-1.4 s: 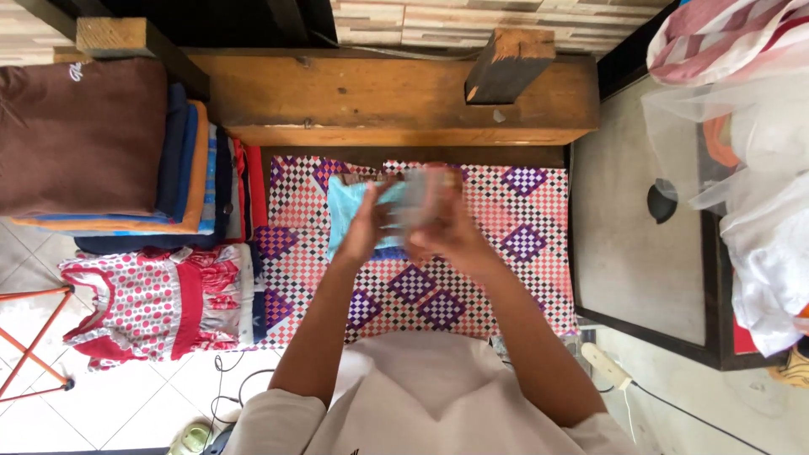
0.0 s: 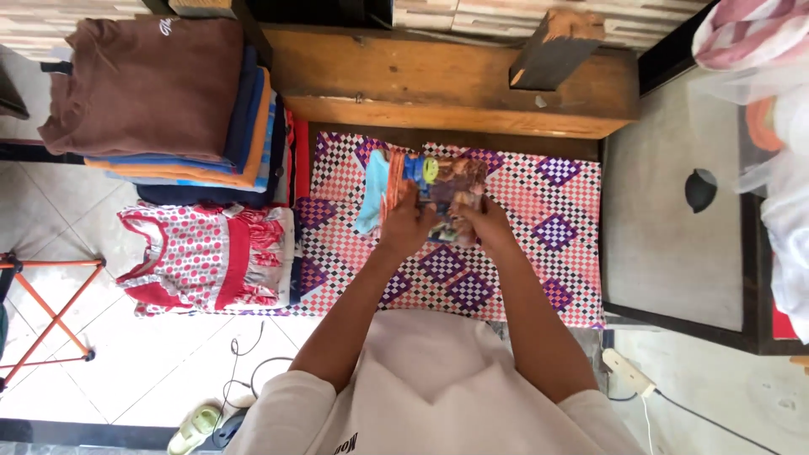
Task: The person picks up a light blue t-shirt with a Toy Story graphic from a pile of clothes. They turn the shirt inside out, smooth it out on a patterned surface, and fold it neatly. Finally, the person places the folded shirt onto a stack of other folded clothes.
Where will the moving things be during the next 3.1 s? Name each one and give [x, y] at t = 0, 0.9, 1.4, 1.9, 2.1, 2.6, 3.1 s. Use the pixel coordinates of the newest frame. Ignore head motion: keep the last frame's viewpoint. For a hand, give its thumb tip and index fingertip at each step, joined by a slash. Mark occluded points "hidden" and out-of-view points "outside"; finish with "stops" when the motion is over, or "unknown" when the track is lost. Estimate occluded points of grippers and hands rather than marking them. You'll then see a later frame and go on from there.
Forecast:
light blue Toy Story t-shirt: [423, 196] [459, 230] [463, 231] [361, 225] [236, 236] [172, 258] [166, 252]
left hand: [437, 207]/[421, 181] [433, 229]/[424, 229] [456, 232]/[431, 228] [347, 247]/[342, 230] [203, 265]/[212, 254] [145, 272]/[151, 265] [182, 243]/[178, 212]
right hand: [445, 206]/[464, 199] [474, 249]/[484, 235] [495, 259]/[527, 257] [392, 256]/[400, 241] [269, 265]/[292, 236] [200, 268]/[245, 252] [199, 251]/[203, 218]

